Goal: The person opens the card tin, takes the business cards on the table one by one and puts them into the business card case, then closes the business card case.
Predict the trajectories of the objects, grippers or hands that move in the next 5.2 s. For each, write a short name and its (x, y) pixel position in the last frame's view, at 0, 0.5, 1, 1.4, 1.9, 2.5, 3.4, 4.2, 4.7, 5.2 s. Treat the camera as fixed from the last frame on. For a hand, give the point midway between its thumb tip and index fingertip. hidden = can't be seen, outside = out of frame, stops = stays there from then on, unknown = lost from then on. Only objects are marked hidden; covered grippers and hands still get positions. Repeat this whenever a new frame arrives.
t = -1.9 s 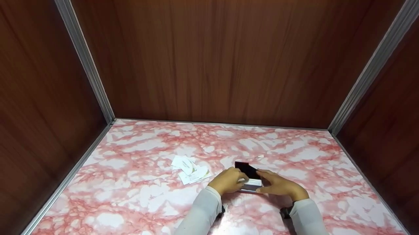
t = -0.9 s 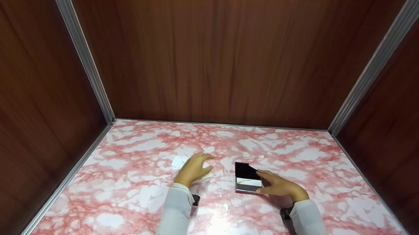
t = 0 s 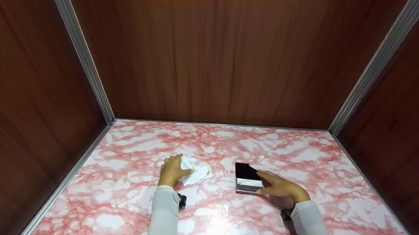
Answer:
white business card: (187, 164) (188, 164) (187, 166) (185, 165) (190, 158) (202, 153) (234, 163) (251, 176) stops
left hand: (191, 160) (191, 161) (187, 159) (185, 153) (188, 147) (198, 145) (229, 157) (246, 167) stops

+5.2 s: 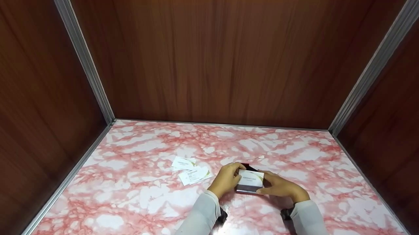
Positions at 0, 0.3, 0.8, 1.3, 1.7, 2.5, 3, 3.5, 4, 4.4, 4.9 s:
left hand: (245, 170) (245, 171) (244, 174) (244, 177) (244, 180) (219, 159) (195, 154) (191, 157) (190, 159) (186, 156) (181, 154)

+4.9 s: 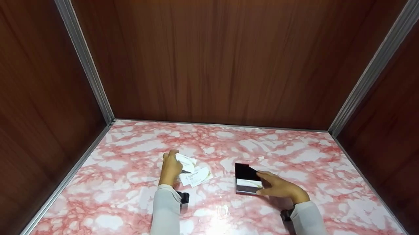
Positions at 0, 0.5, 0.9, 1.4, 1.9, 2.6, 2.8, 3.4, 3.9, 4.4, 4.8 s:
white business card: (186, 163) (186, 156) (191, 154) (207, 153) (224, 156) (246, 168) (248, 171) (251, 178) (250, 180) (250, 181) (250, 183)
left hand: (181, 154) (182, 148) (186, 146) (203, 145) (219, 149) (238, 160) (241, 164) (245, 170) (242, 172) (243, 174) (244, 178)

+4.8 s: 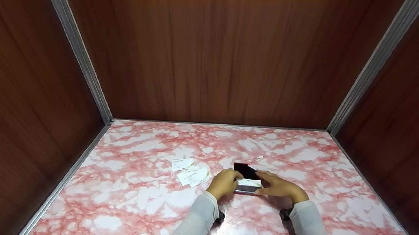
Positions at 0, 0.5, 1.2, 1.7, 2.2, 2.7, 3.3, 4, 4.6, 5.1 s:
white business card: (198, 177) (198, 177) (198, 177) (198, 177) (198, 177) (198, 175) (198, 175) (199, 173) (208, 167) (223, 164)
left hand: (242, 178) (244, 179) (235, 174) (214, 160) (196, 158) (199, 175) (198, 177) (197, 171) (206, 162) (220, 159)

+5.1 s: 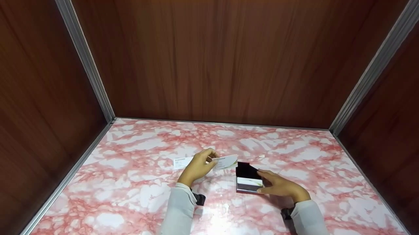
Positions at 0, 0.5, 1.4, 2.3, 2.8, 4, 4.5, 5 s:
white business card: (225, 163) (242, 167) (252, 176) (251, 178) (251, 176) (250, 179) stops
left hand: (222, 158) (237, 161) (247, 168) (245, 168) (245, 167) (245, 173) (245, 176) (246, 178)

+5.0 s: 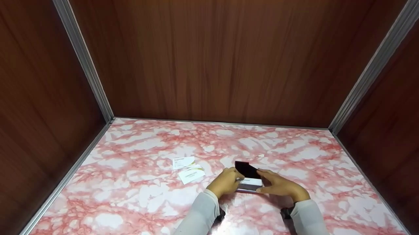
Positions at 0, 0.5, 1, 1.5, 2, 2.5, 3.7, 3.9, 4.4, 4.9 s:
white business card: (192, 175) (192, 175) (192, 175) (192, 175) (194, 173) (194, 172) (205, 165) (218, 164) (237, 167) (250, 170)
left hand: (246, 178) (245, 178) (221, 163) (197, 164) (192, 172) (192, 172) (204, 158) (217, 158) (235, 160) (246, 161)

